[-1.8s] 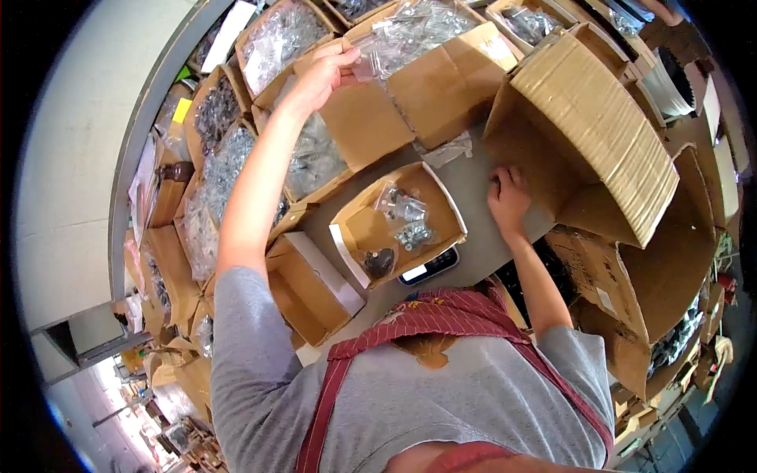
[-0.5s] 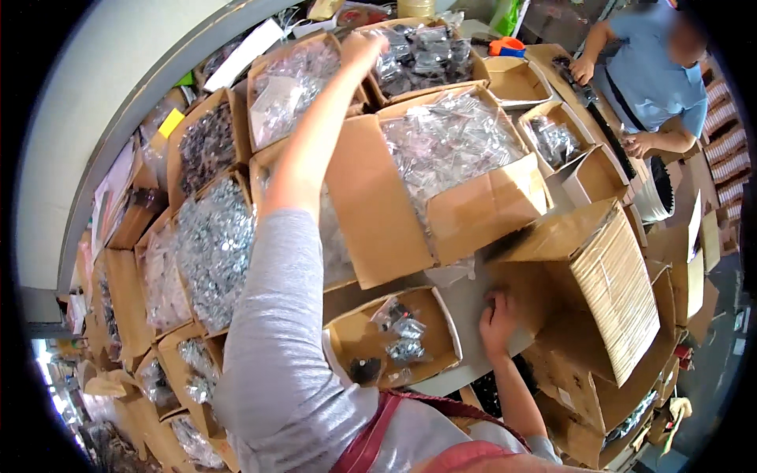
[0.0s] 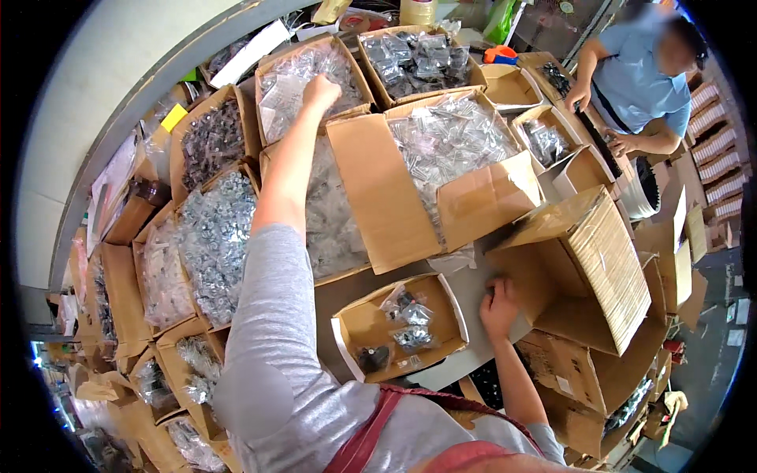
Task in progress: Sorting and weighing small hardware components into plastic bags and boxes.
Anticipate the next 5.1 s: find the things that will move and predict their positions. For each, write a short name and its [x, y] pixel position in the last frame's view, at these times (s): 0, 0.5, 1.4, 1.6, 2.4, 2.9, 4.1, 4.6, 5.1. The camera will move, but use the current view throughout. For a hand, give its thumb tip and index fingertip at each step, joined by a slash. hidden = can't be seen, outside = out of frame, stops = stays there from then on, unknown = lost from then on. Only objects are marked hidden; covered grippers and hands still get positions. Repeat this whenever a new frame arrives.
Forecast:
bunch of small clear hardware bags: hidden hidden [237, 110] [231, 120] [206, 179] [389, 360] hidden hidden hidden
small bag of silver screws: hidden hidden hidden hidden hidden hidden [226, 390] [257, 378] [257, 377]
left hand: [339, 90]/[332, 85] [325, 95]/[327, 88] [240, 84]/[246, 86] [228, 123]/[221, 123] [216, 138]/[222, 136] [331, 298]/[344, 289] [221, 406]/[211, 393] [167, 357]/[166, 352] [140, 405]/[137, 398]
right hand: [490, 297]/[492, 286] [492, 291]/[496, 280] [498, 293]/[500, 284] [501, 293]/[507, 281] [497, 289]/[501, 279] [489, 276]/[489, 268] [204, 391]/[202, 387] [229, 382]/[231, 379] [226, 381]/[227, 374]

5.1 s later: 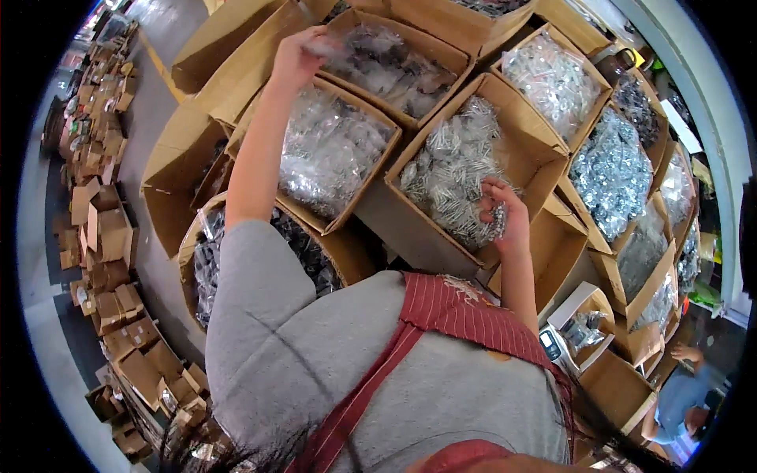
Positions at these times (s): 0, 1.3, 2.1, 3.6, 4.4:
small bag of silver screws: [499, 219] [588, 356] hidden hidden hidden
clear bag of small metal parts: [328, 47] [604, 333] hidden hidden hidden
clear bag of gray hardware: hidden hidden hidden [356, 89] [592, 344]
left hand: [315, 33]/[327, 27] [612, 320]/[596, 327] [328, 146]/[338, 137] [336, 58]/[347, 67] [527, 344]/[535, 326]
right hand: [496, 189]/[487, 180] [620, 351]/[625, 347] [483, 313]/[478, 313] [522, 300]/[529, 286] [502, 375]/[504, 369]

